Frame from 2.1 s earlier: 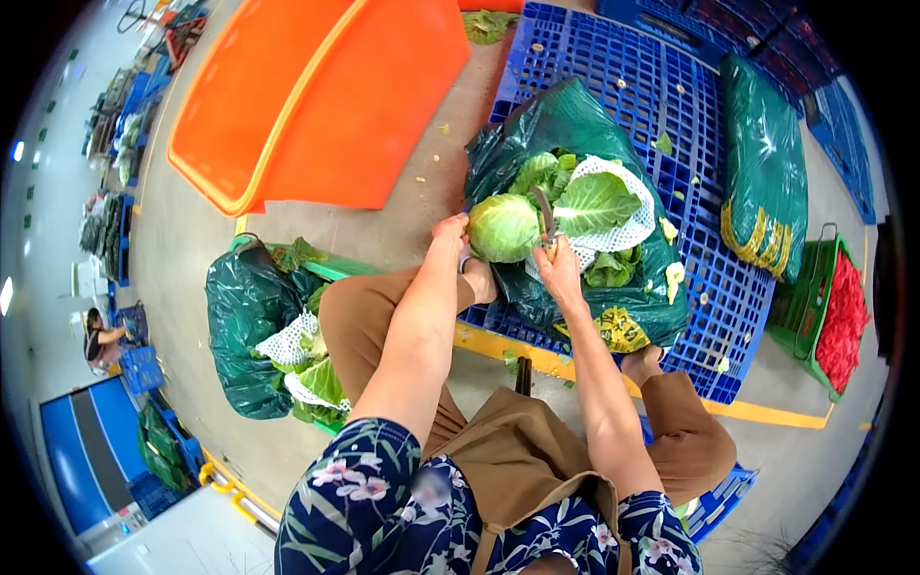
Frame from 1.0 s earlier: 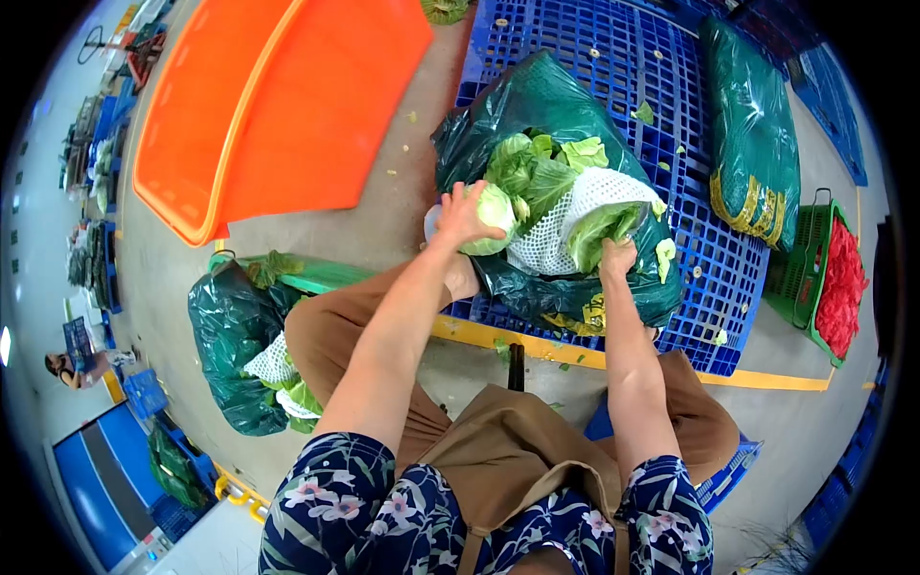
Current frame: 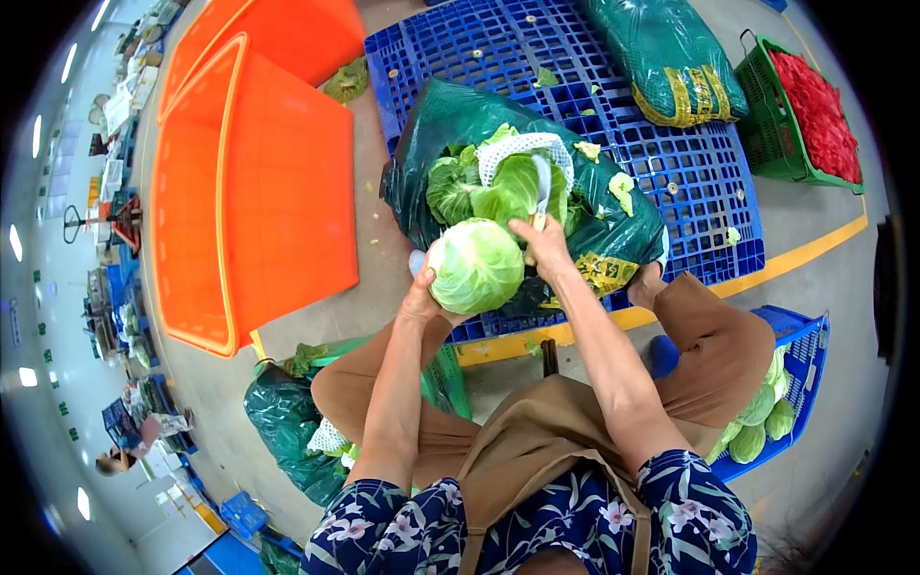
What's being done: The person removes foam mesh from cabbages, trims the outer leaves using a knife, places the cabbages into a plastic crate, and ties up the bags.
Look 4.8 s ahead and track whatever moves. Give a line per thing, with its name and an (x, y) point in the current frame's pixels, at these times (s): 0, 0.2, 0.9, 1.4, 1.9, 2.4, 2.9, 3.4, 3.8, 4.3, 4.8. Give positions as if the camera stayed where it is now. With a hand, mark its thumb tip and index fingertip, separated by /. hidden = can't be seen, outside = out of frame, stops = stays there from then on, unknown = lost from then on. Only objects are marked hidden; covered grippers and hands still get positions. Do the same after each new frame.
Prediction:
curved knife with wooden handle: (542, 194) (549, 192) (692, 409) (723, 496) (718, 235) (639, 240) (641, 245) (624, 254) (592, 241) (548, 197) (561, 199)
large pale green cabbage: (474, 266) (494, 293) (773, 474) (742, 451) (746, 440) hidden hidden hidden hidden hidden hidden
green cabbage with loose leaf: hidden hidden hidden hidden hidden (590, 255) (584, 265) (551, 262) (505, 222) (500, 221) (510, 220)
white foam mesh sleeve: hidden hidden hidden hidden hidden (590, 255) (584, 265) (551, 261) (504, 222) (498, 221) (508, 220)
open dark green plastic bag: (517, 198) (517, 198) (517, 198) (517, 198) (521, 198) (520, 206) (514, 202) (505, 204) (496, 201) stops
left hand: (431, 270)/(458, 243) (438, 299)/(470, 269) (784, 485)/(792, 430) (727, 377)/(730, 361) (560, 286)/(560, 284) (564, 263)/(566, 266) (580, 270)/(556, 259) (568, 291)/(541, 254) (476, 207)/(468, 199) (450, 196)/(463, 200) (479, 187)/(500, 190)
right hand: (512, 224)/(525, 226) (527, 216)/(539, 220) (789, 453)/(785, 419) (737, 482)/(730, 477) (672, 261)/(686, 253) (623, 266)/(635, 262) (615, 270)/(629, 258) (597, 279)/(600, 269) (584, 251)/(602, 251) (523, 221)/(531, 215) (540, 222)/(545, 222)

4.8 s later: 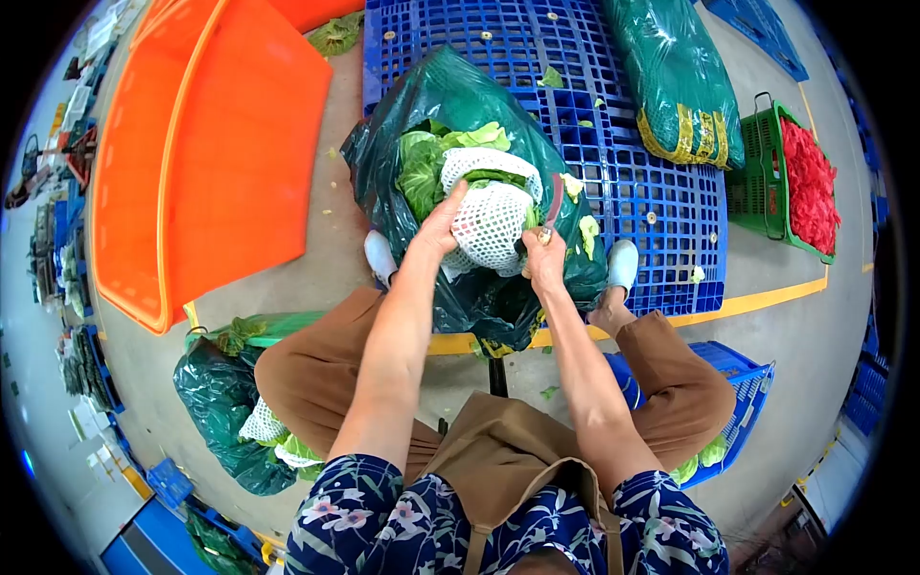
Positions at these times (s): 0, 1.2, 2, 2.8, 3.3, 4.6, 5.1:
curved knife with wooden handle: (552, 213) (504, 227) (500, 254) (480, 245) (494, 227) hidden hidden
green cabbage with loose leaf: (493, 224) (483, 212) (463, 244) (465, 243) (470, 242) (484, 233) (487, 235)
white foam mesh sleeve: (492, 224) (463, 178) (449, 212) (459, 202) stops
left hand: (467, 182)/(487, 189) (439, 181)/(440, 170) (448, 243)/(426, 230) (487, 264)/(441, 226) (490, 255)/(438, 208) (504, 237)/(461, 201) (507, 244)/(466, 204)
right hand: (525, 232)/(529, 232) (479, 230)/(505, 231) (488, 250)/(495, 248) (498, 250)/(503, 245) (509, 229)/(511, 226) (517, 210)/(519, 205) (530, 216)/(534, 210)

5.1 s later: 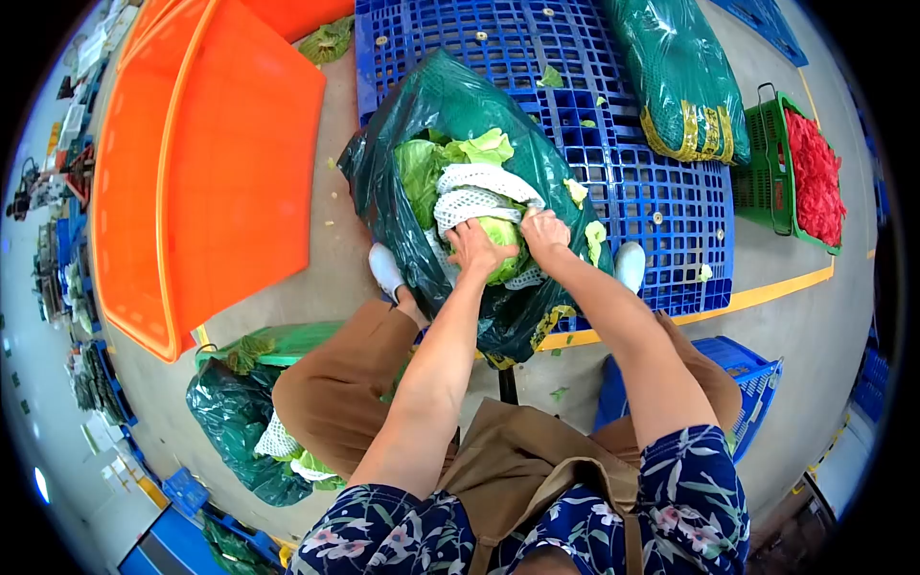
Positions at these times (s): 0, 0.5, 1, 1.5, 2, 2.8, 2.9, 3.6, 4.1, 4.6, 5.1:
curved knife with wooden handle: hidden (536, 207) (527, 265) (585, 435) (664, 493) hidden hidden (777, 452) (546, 246) (598, 225) (588, 187)
green cabbage with loose leaf: (492, 247) (465, 277) (419, 310) (555, 418) (706, 488) (716, 466) (702, 479) hidden hidden hidden hidden
white foam mesh sleeve: (492, 178) (492, 178) (492, 178) (492, 178) (492, 178) (492, 178) (492, 178) (482, 182) (480, 247) (492, 227) (492, 227)
white foam mesh sleeve: (473, 207) (473, 207) (473, 207) (473, 207) (473, 207) (473, 207) (473, 207) (473, 207) (427, 270) (452, 246) (452, 246)
left hand: (512, 255)/(469, 215) (432, 281)/(447, 263) (400, 314)/(448, 285) (507, 490)/(525, 362) (658, 531)/(692, 539) (480, 290)/(475, 292) (480, 293)/(468, 297) (538, 234)/(549, 196) (475, 300)/(472, 292) (568, 249)/(570, 247) (537, 200)/(540, 217)
right hand: (535, 225)/(539, 218) (539, 230)/(537, 221) (534, 309)/(534, 299) (626, 416)/(603, 350) (725, 477)/(718, 431) (698, 498)/(702, 470) (686, 505)/(688, 483) (756, 431)/(762, 415) (537, 270)/(538, 271) (594, 254)/(605, 241) (580, 211)/(585, 184)

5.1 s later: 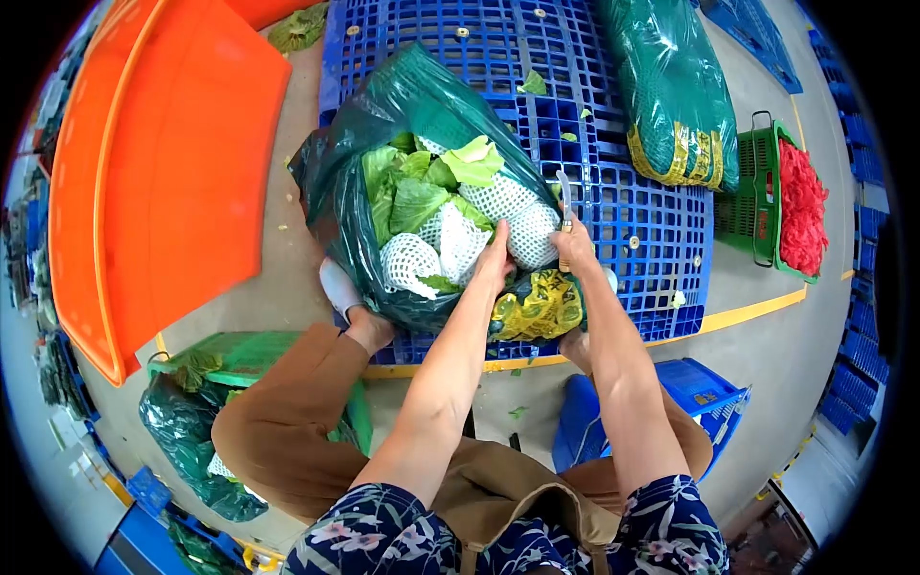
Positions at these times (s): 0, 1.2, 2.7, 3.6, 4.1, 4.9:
curved knife with wooden handle: (565, 210) (583, 253) (526, 216) (486, 280) (466, 244) (449, 245)
small pale green cabbage: (533, 236) (534, 260) (444, 272) (424, 275) (429, 292) (429, 295)
white foam mesh sleeve: (533, 236) (534, 255) (416, 263) (417, 304) (429, 309) (429, 309)
left hand: (507, 220)/(508, 236) (549, 266)/(549, 272) (390, 285)/(379, 288) (400, 232)/(412, 232) (452, 301)/(427, 251) (446, 307)/(419, 265)
right hand: (554, 236)/(562, 205) (557, 285)/(560, 253) (496, 228)/(502, 230) (468, 270)/(459, 277) (445, 267)/(475, 259) (446, 266)/(463, 263)

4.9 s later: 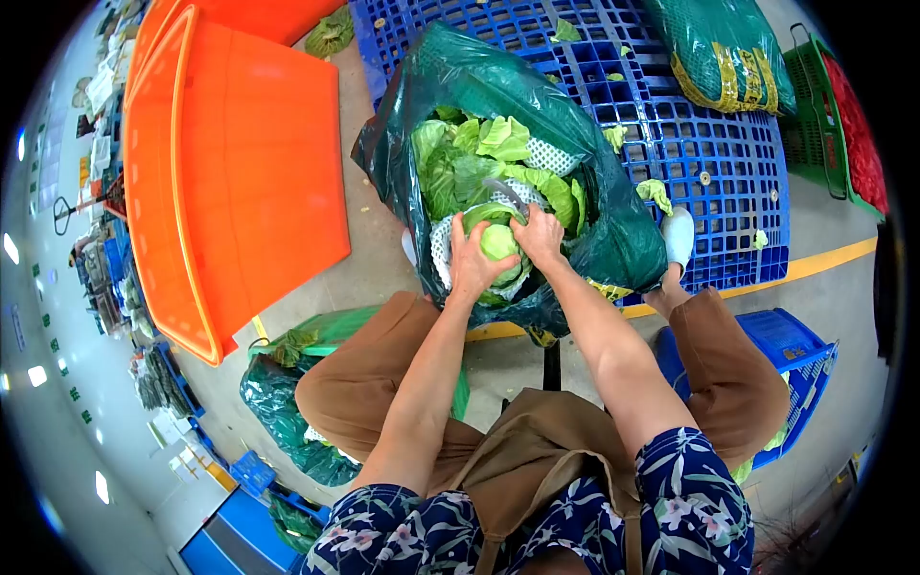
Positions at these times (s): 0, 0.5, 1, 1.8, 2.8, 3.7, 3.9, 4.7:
curved knife with wooden handle: (513, 200) (545, 182) (513, 194) (512, 210) hidden hidden hidden (551, 243)
small pale green cabbage: (496, 249) (468, 243) (472, 213) (479, 220) (485, 213) (484, 215) (476, 221) (445, 246)
left hand: (515, 259)/(484, 223) (475, 250)/(450, 222) (491, 216)/(470, 191) (503, 238)/(468, 197) (510, 234)/(484, 197) (499, 234)/(481, 203) (491, 237)/(472, 211) (399, 249)/(433, 221)
right hand: (513, 220)/(530, 216) (517, 200)/(533, 206) (497, 217)/(501, 213) (525, 236)/(531, 229) (525, 222)/(526, 214) (541, 234)/(540, 222) (544, 241)/(544, 233) (552, 267)/(562, 263)

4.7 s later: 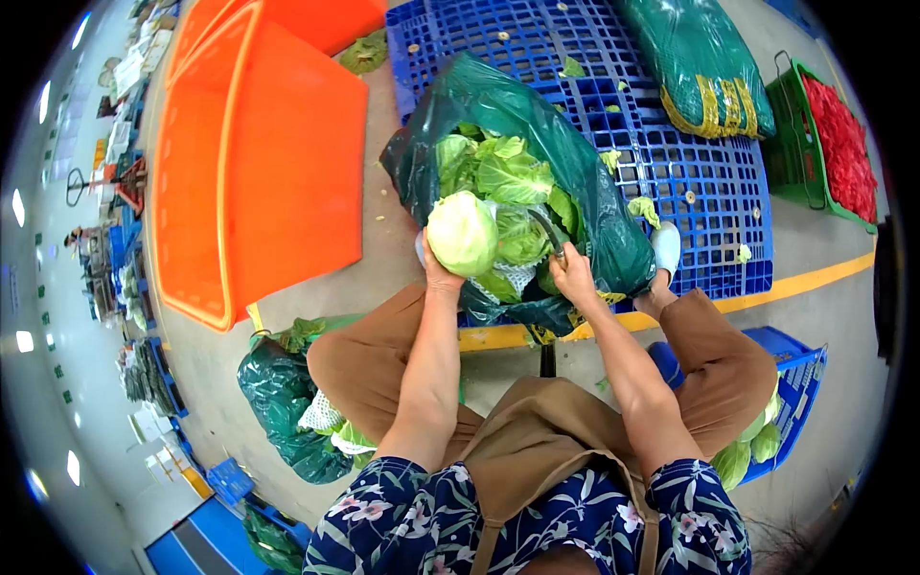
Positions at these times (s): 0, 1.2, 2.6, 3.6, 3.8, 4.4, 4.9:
curved knife with wooden handle: (552, 239) hidden (571, 216) (576, 218) (583, 201) (506, 205) (517, 167)
small pale green cabbage: (461, 233) (764, 487) hidden hidden hidden hidden hidden
leafy green cabbage: hidden hidden hidden (587, 231) (559, 233) (482, 214) (460, 207)
white foam mesh sleeve: hidden hidden hidden (583, 228) (557, 219) (480, 202) (466, 194)
left hand: (422, 231)/(452, 211) (557, 259)/(552, 257) (613, 287)/(617, 281) (582, 242)/(605, 242) (567, 245)/(566, 234) (486, 246)/(453, 204) (482, 213)/(449, 189)
right hand: (552, 259)/(561, 257) (759, 524)/(780, 475) (575, 243)/(578, 239) (583, 246)/(588, 215) (581, 241)/(580, 208) (491, 231)/(497, 195) (502, 192)/(506, 193)

